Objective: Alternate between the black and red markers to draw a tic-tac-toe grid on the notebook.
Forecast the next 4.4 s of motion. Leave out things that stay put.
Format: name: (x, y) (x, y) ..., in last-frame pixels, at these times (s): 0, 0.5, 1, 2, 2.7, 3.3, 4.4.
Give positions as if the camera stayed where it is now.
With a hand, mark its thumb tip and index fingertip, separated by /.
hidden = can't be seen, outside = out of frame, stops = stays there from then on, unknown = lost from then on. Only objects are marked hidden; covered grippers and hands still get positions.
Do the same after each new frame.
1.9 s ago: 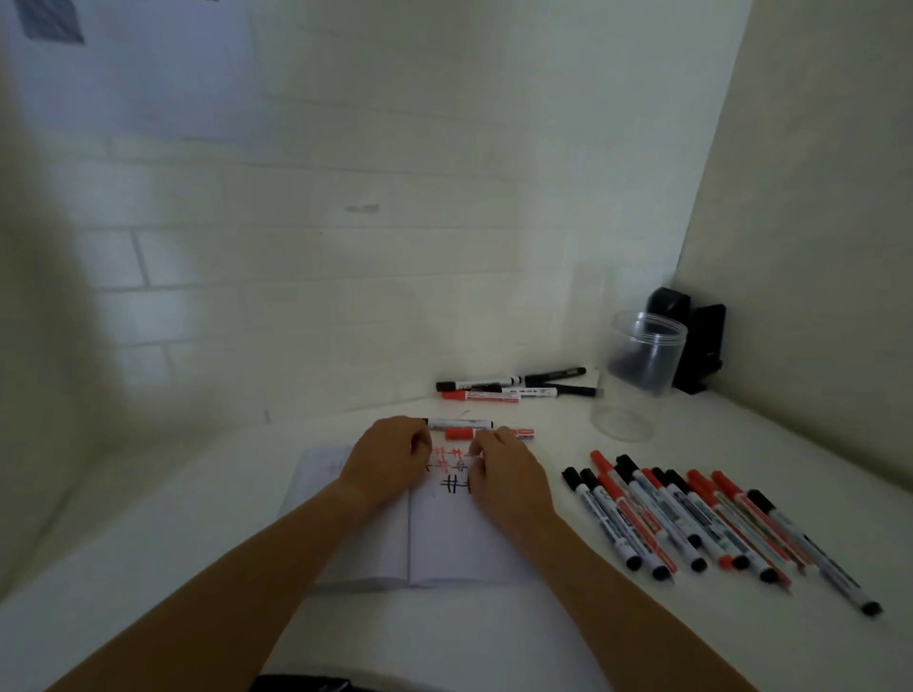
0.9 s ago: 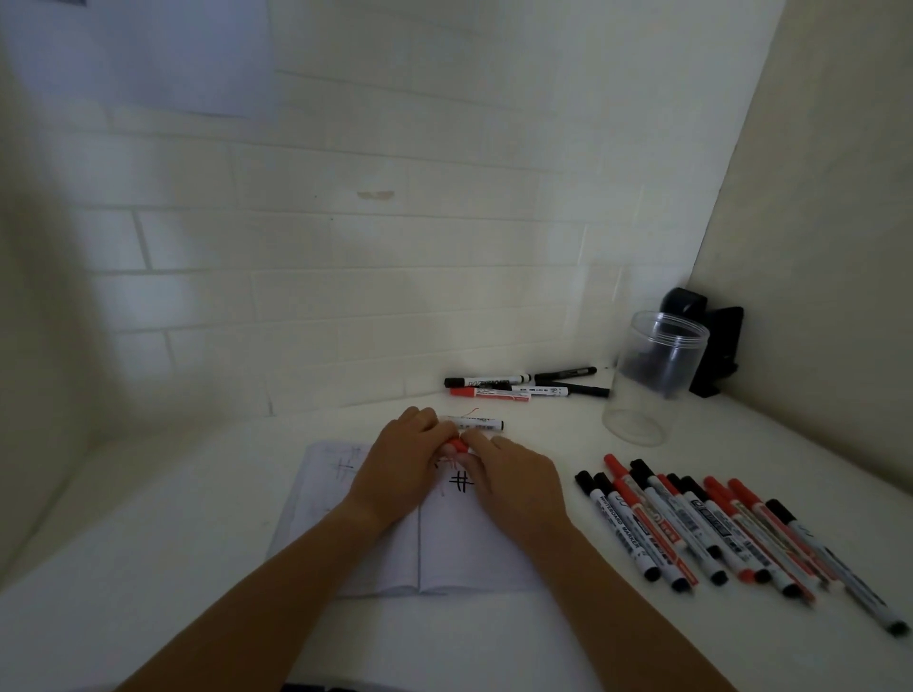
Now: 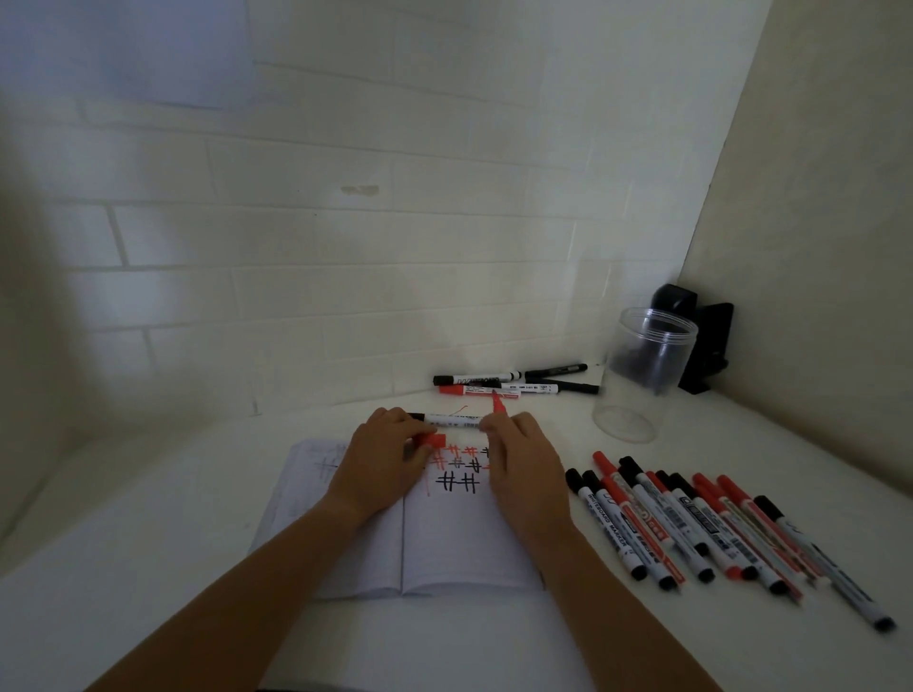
red-capped marker: (501, 414) (526, 428) (528, 445) (527, 443) (529, 447) (513, 452) (478, 460)
left hand: (435, 440)/(435, 425) (441, 452)/(437, 450) (441, 456)/(435, 452) (440, 455)/(435, 452) (441, 454)/(435, 451) (448, 452)/(451, 442) (445, 450)/(452, 444)
right hand: (497, 438)/(483, 423) (498, 415)/(498, 427) (497, 437)/(506, 460) (498, 454)/(516, 472) (501, 450)/(513, 471) (479, 441)/(485, 448) (478, 463)/(472, 453)

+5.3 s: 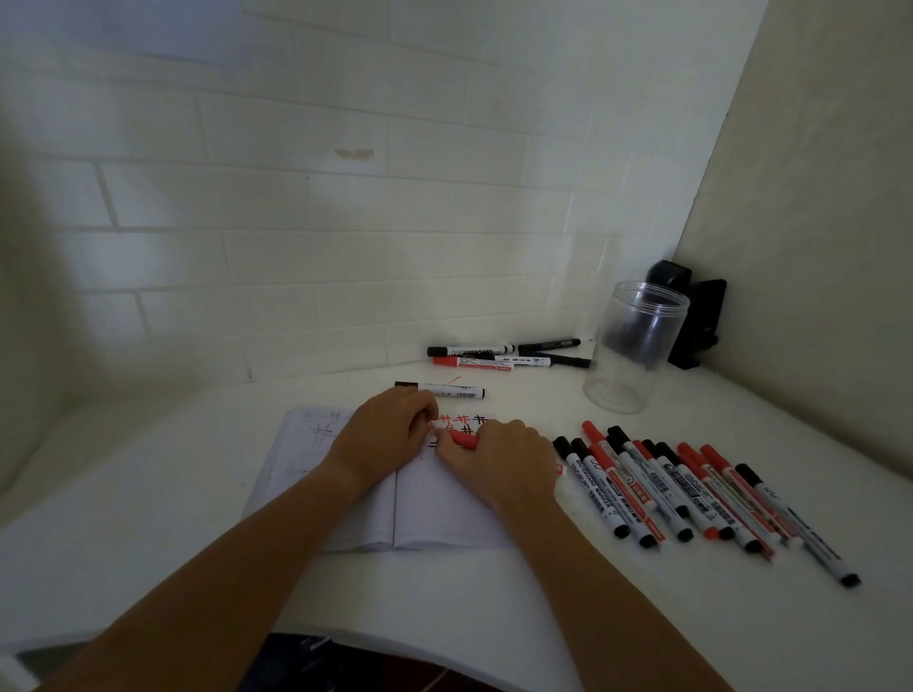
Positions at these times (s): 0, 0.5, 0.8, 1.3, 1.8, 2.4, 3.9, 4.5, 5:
red-capped marker: (475, 444) (477, 421) (478, 424) (529, 421) hidden hidden (586, 490) stops
black-capped white marker: (441, 390) (441, 390) (441, 390) (441, 390) (453, 387) (474, 394) (526, 412) stops
left hand: (423, 415)/(431, 419) (420, 418)/(431, 422) (420, 422)/(437, 428) (417, 423)/(435, 430) (420, 390)/(435, 395) (450, 390)/(454, 387) (430, 427)/(421, 425) stops
right hand: (441, 427)/(488, 459) (459, 420)/(481, 408) (475, 424)/(478, 396) (521, 434)/(532, 413) (501, 417)/(506, 418) (479, 406)/(486, 381) (511, 403)/(497, 420) (498, 424)/(513, 443) (502, 424)/(517, 441)

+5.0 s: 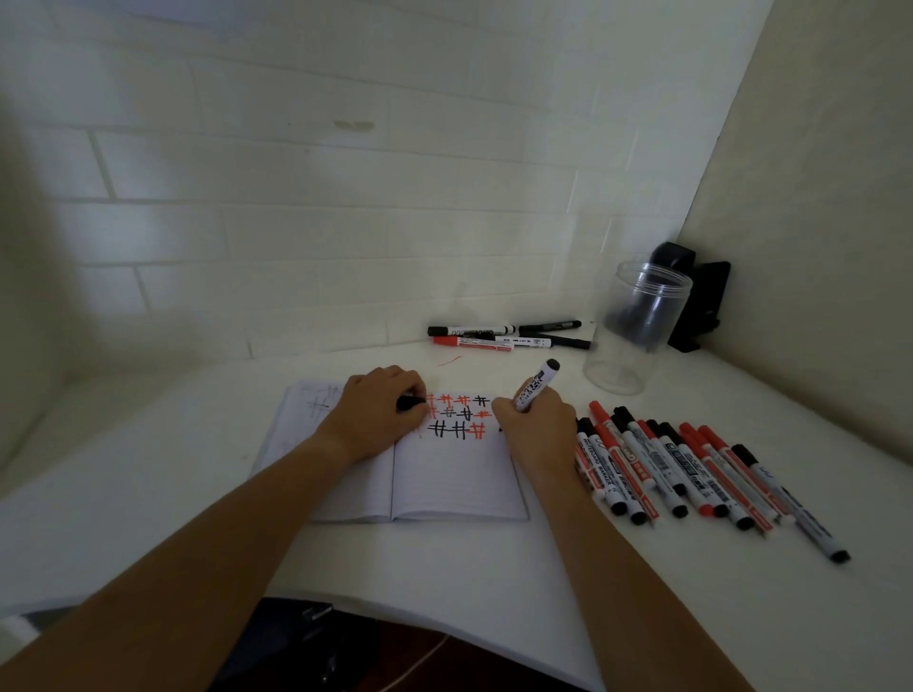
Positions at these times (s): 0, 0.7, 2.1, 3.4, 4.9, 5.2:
black-capped white marker: (532, 390) (528, 387) (458, 418) (467, 395) (488, 417) (598, 516)
left hand: (427, 403)/(421, 400) (429, 401)/(425, 397) (427, 406)/(440, 372) (413, 400)/(424, 400) (410, 431)/(421, 414) (506, 538)/(515, 505)
right hand: (502, 402)/(516, 419) (498, 402)/(515, 420) (446, 417)/(443, 401) (459, 396)/(465, 396) (491, 456)/(485, 426) (601, 548)/(587, 508)

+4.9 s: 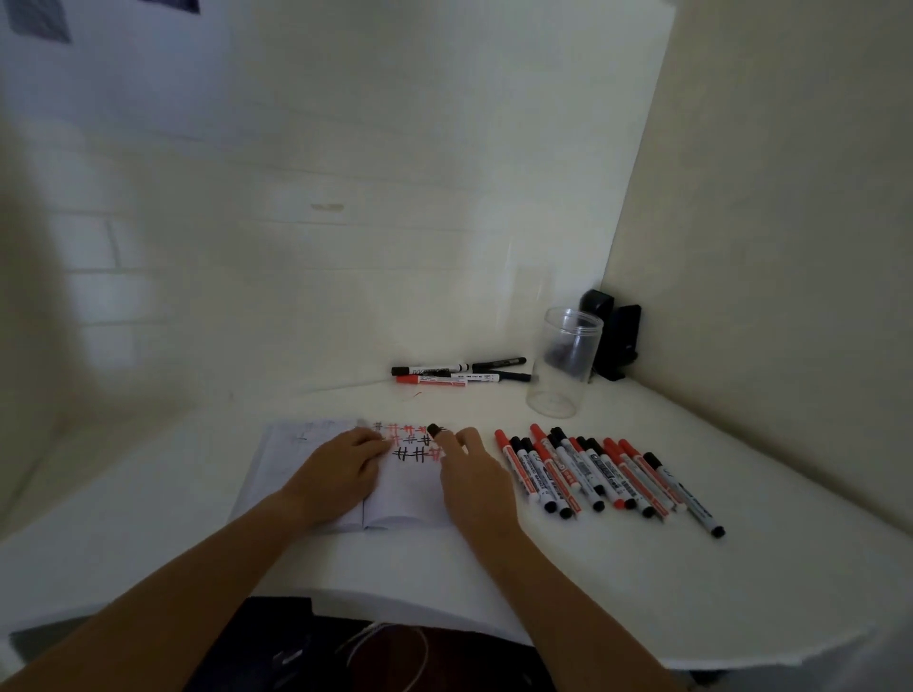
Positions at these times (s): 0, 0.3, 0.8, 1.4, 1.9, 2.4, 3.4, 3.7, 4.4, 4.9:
black-capped white marker: (444, 439) (526, 505) outside outside hidden hidden hidden hidden hidden hidden
black-capped white marker: (429, 370) (429, 370) (429, 370) (429, 370) (429, 370) (429, 370) (448, 366) (450, 381) (408, 404) (424, 408)
red-capped marker: (431, 381) (431, 381) (431, 381) (431, 381) (431, 381) (431, 381) (445, 381) (448, 386) (418, 391) (419, 397)
left hand: (378, 454)/(387, 442) (457, 531)/(466, 509) (696, 643)/(689, 595) (674, 632)/(682, 592) (638, 590)/(646, 572) (428, 447)/(439, 444) (439, 380)/(441, 360) (442, 385)/(441, 378) (387, 404)/(400, 383) (415, 402)/(415, 396)
right hand: (448, 474)/(442, 448) (532, 534)/(521, 504) outside outside (749, 665)/(751, 672) (482, 480)/(481, 481) (427, 416)/(428, 418) (430, 420)/(431, 421) (436, 422)/(432, 409) (427, 409)/(424, 405)

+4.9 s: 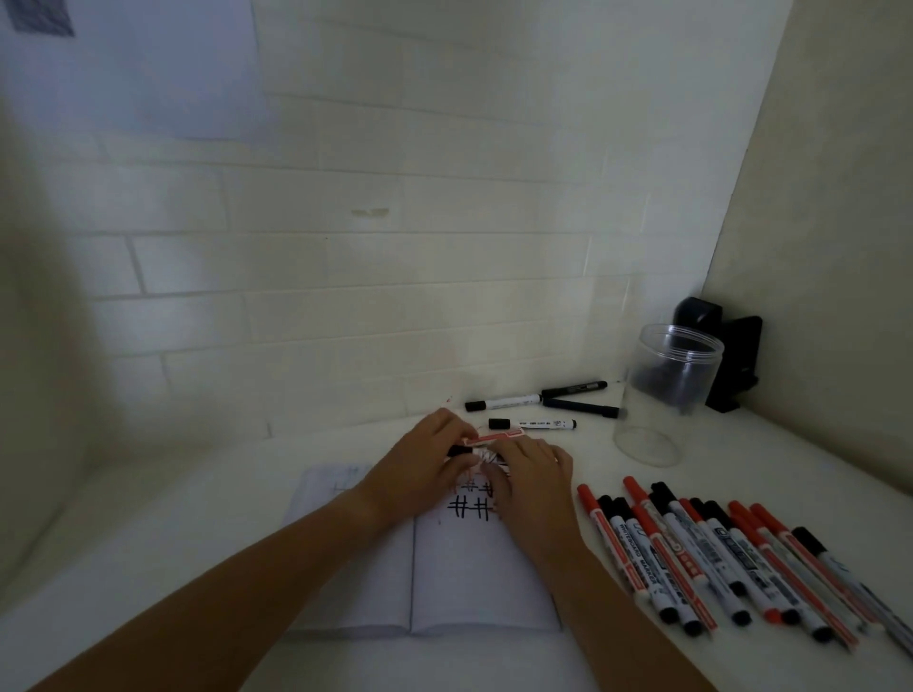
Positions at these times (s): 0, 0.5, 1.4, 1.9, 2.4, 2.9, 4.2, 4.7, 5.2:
black-capped white marker: (486, 455) (459, 481) (462, 490) (455, 483) (460, 485) (494, 440) (495, 483) (497, 478) (504, 476)
left hand: (475, 449)/(475, 440) (457, 471)/(456, 458) (450, 467)/(448, 480) (456, 469)/(449, 481) (448, 463)/(440, 482) (439, 503)/(434, 481) (445, 488)/(427, 458) stops
right hand: (490, 458)/(485, 450) (457, 480)/(460, 472) (450, 488)/(465, 484) (460, 481)/(458, 467) (451, 480)/(467, 471) (503, 474)/(487, 455) (473, 481)/(474, 501) stops

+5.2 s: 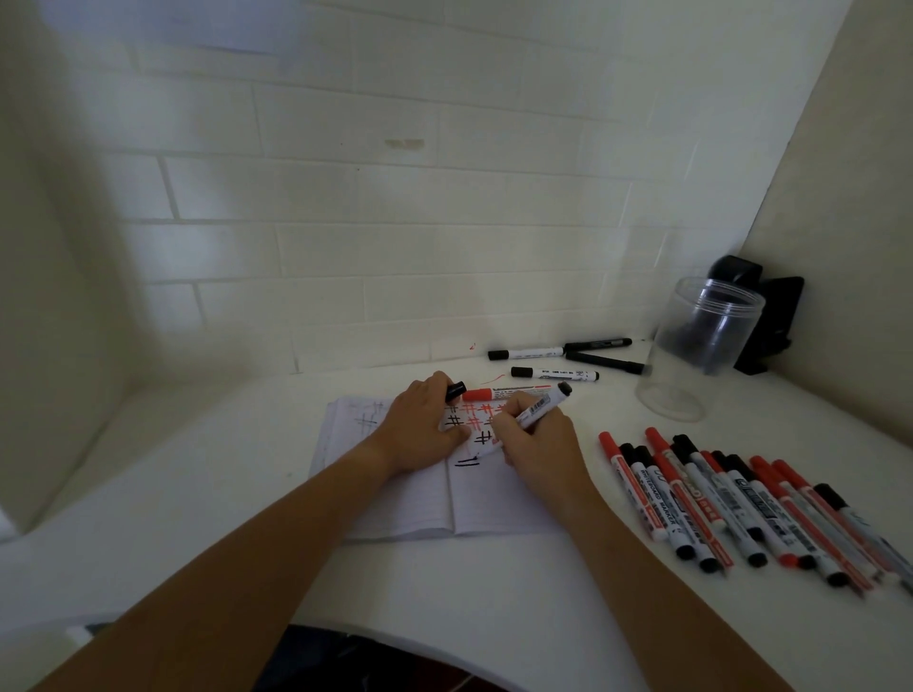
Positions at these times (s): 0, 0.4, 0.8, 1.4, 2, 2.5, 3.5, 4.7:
black-capped white marker: (531, 415) (528, 414) (534, 414) (534, 407) (501, 412) (490, 420) (613, 492) (625, 501)
red-capped marker: (505, 392) (505, 392) (505, 392) (505, 392) (505, 392) (505, 392) (505, 392) (526, 372)
left hand: (471, 428)/(450, 402) (468, 425)/(451, 404) (470, 423)/(457, 404) (476, 420)/(473, 409) (474, 407)/(479, 405) (454, 420)/(482, 370) (444, 419)/(469, 420) (478, 373)/(478, 374)
right hand: (500, 420)/(504, 435) (499, 419)/(501, 433) (505, 416)/(508, 434) (506, 397)/(508, 405) (529, 396)/(521, 408) (483, 425)/(476, 406) (519, 410)/(527, 428) (542, 409)/(549, 396)

